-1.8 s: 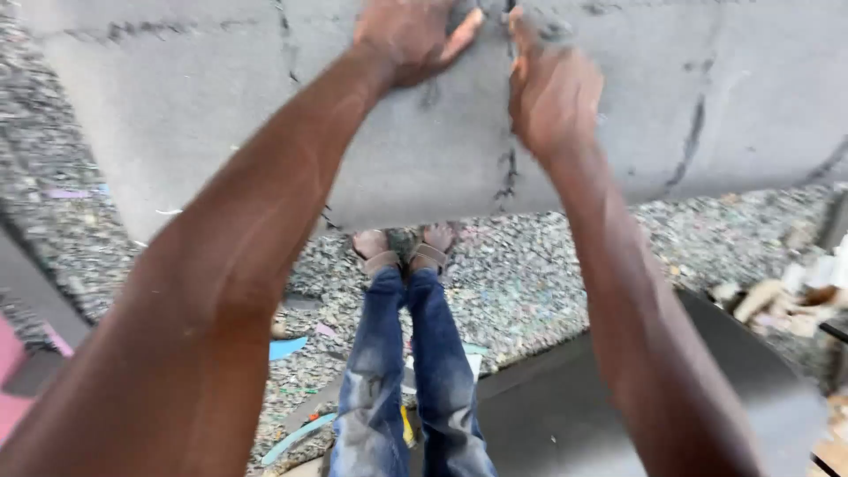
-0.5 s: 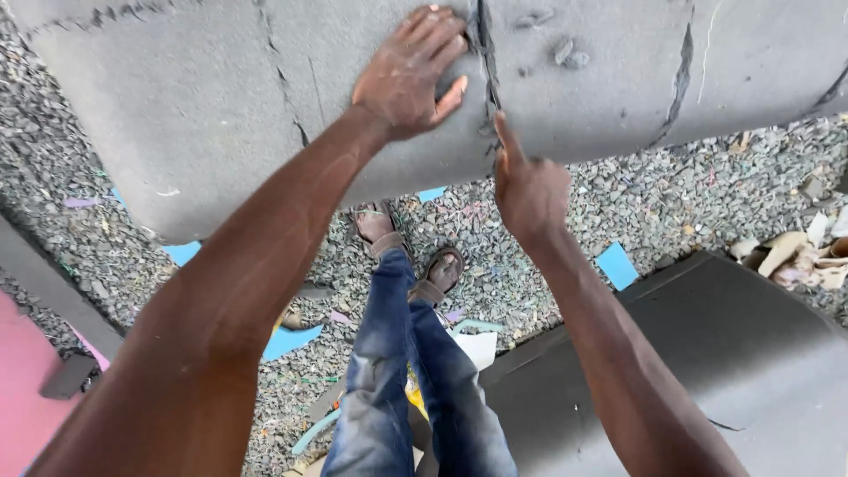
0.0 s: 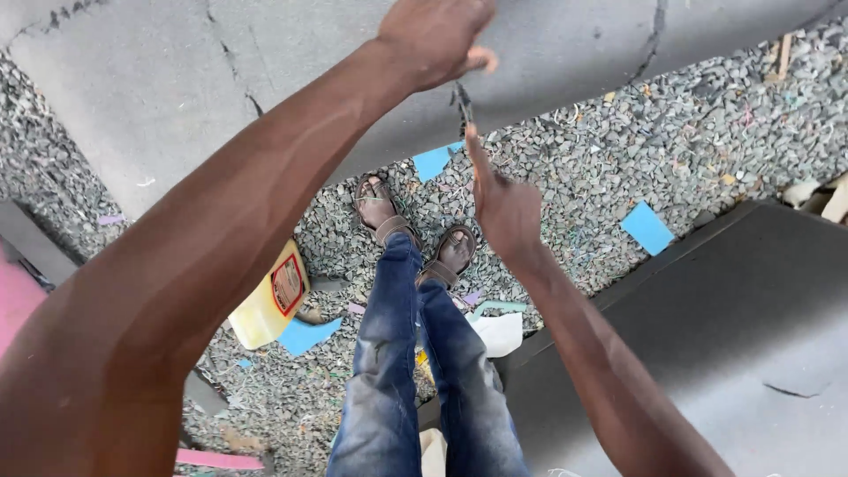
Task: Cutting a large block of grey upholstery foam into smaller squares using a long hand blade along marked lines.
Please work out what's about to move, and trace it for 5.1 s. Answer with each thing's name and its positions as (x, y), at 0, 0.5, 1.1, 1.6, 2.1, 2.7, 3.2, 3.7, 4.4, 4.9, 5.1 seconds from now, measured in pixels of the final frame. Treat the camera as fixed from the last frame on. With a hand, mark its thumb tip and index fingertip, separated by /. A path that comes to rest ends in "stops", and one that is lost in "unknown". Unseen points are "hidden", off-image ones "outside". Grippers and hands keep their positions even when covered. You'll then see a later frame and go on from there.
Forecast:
long hacksaw blade with orange tip: (466, 113) (475, 136) (522, 231) (589, 200) (555, 223) (461, 154) (453, 149) (456, 149) (457, 146) (451, 142) (465, 129)
left hand: (491, 78)/(478, 34) (469, 55)/(479, 51) (475, 84)/(472, 50) (463, 38)/(458, 46) (460, 55)/(462, 55) (453, 54)/(442, 51) (447, 44)/(434, 37) (447, 50)/(437, 44) (459, 57)/(445, 59) (469, 89)/(457, 63) (466, 80)/(452, 79)
right hand: (478, 172)/(480, 131) (491, 201)/(492, 158) (523, 288)/(527, 255) (571, 295)/(575, 252) (528, 257)/(538, 240) (452, 168)/(453, 161) (449, 162)/(445, 158) (454, 160)/(449, 153) (459, 152)/(454, 147) (455, 153)/(448, 149) (464, 136)/(455, 139)

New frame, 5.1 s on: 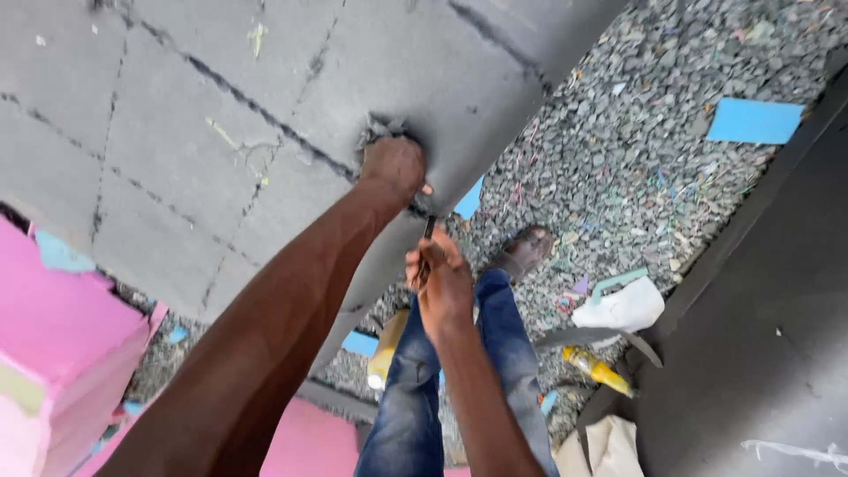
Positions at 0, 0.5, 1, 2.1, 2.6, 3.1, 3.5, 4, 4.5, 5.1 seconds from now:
long hacksaw blade with orange tip: (429, 228) (406, 227) (494, 177) hidden outside (186, 61) (361, 194) (505, 276) (318, 225) (234, 250)
left hand: (419, 172)/(409, 178) (426, 171)/(415, 171) (442, 165)/(449, 173) (0, 15)/outside outside unknown
right hand: (426, 242)/(431, 232) (396, 249)/(403, 233) (509, 286)/(531, 226) outside outside (237, 95)/(204, 68) (407, 230)/(376, 204) (569, 366)/(550, 329) (368, 271)/(380, 291) (285, 290)/(302, 305)

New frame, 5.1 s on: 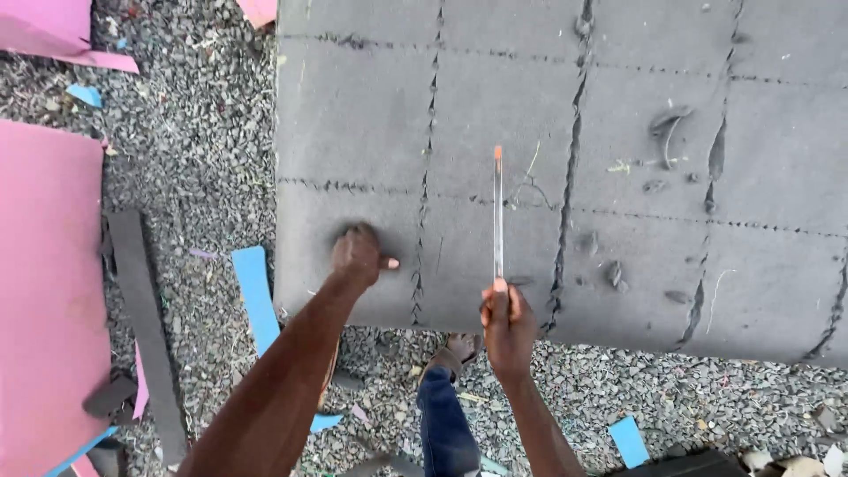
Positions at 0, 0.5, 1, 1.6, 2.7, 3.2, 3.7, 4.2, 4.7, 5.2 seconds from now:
long hacksaw blade with orange tip: (498, 219) outside outside hidden outside outside outside outside outside outside
left hand: (386, 261)/(356, 232) (381, 265)/(369, 241) (364, 154)/(339, 159) outside outside outside outside outside outside (418, 2)/outside
right hand: (502, 284)/(481, 300) (439, 61)/(430, 75) outside outside outside outside outside outside outside (428, 25)/(446, 7)

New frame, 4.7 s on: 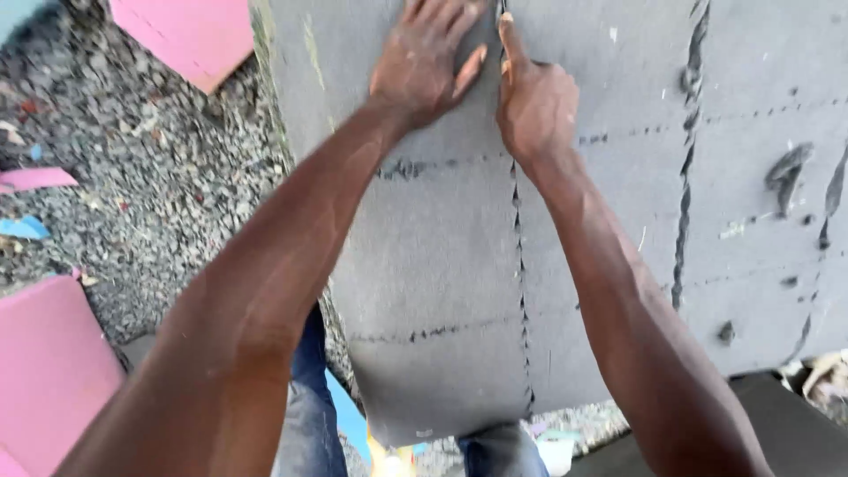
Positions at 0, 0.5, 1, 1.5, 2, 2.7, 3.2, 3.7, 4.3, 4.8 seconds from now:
long hacksaw blade with orange tip: (504, 8) (514, 102) (516, 148) (510, 138) (523, 241) (528, 274) (530, 301) (519, 307) (534, 396) (534, 380)
left hand: (488, 47)/outside (493, 122)/(502, 74) (495, 138)/(498, 102) (495, 138)/(497, 105) (494, 256)/(510, 210) (493, 275)/(498, 225) (510, 322)/(520, 280) (510, 340)/(515, 300) (511, 340)/(513, 299) (510, 420)/(526, 388)
right hand: (508, 70)/(513, 24) (517, 156)/(528, 115) (523, 221)/(530, 181) (519, 204)/(526, 167) (535, 319)/(542, 283) (540, 345)/(539, 308) (533, 349)/(542, 313) (527, 356)/(531, 328) (540, 449)/(549, 423) (537, 415)/(544, 412)

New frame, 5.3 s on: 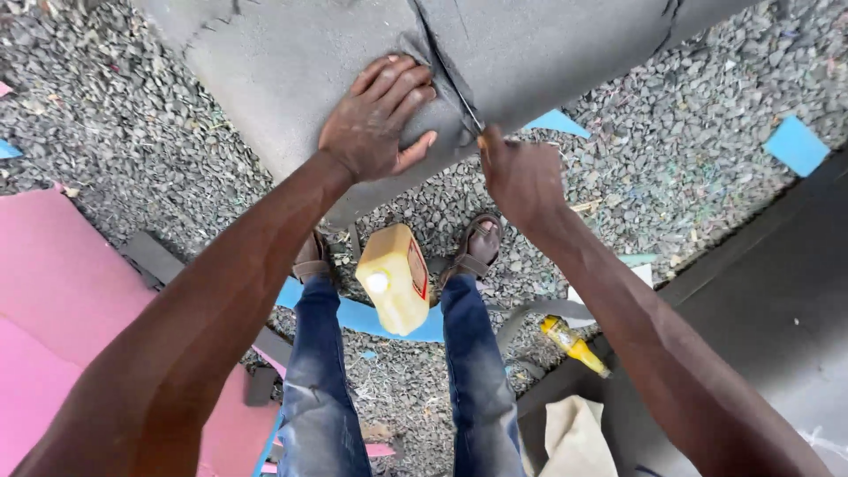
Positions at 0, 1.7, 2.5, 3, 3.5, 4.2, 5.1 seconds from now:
long hacksaw blade with orange tip: (462, 99) (512, 215) (479, 146) (473, 143) (468, 142) (482, 145) (487, 132)
left hand: (435, 137)/(427, 85) (493, 81)/(477, 68) (472, 99)/(476, 55) (451, 87)/(455, 52) (460, 92)/(463, 60) (468, 83)/(471, 73) (484, 71)/(479, 77)
right hand: (480, 157)/(493, 147) (513, 257)/(512, 251) (471, 165)/(470, 153) (473, 157)/(468, 152) (468, 146)/(463, 138) (488, 154)/(478, 147) (489, 141)/(480, 136)

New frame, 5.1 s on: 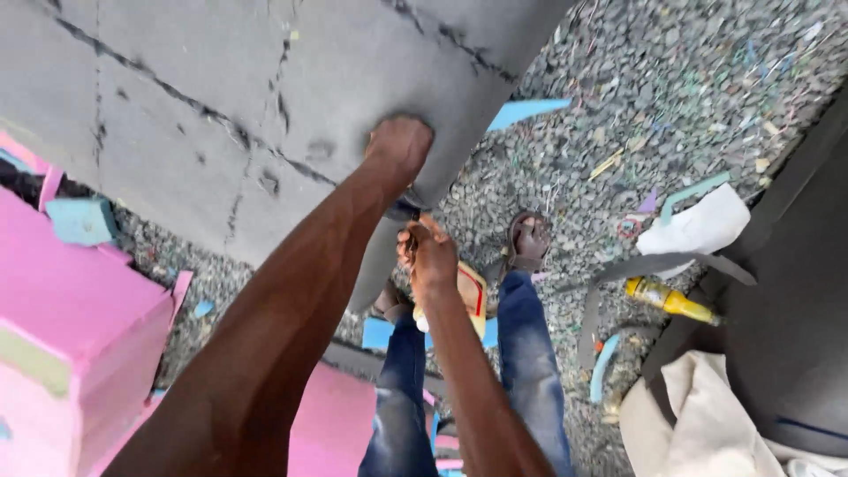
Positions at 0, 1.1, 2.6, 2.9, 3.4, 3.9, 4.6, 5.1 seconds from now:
long hacksaw blade with orange tip: (413, 219) (456, 180) (116, 121) outside (16, 20) (154, 92) (615, 143) outside
left hand: (411, 153)/(410, 158) (408, 168)/(400, 155) (157, 85)/(103, 60) (45, 85)/(10, 56) (42, 76)/(30, 44) (51, 84)/(28, 51) outside outside
right hand: (413, 230)/(415, 219) (469, 200)/(455, 190) (154, 206)/(155, 154) outside outside (190, 123)/(163, 95) (593, 226)/(596, 228) outside

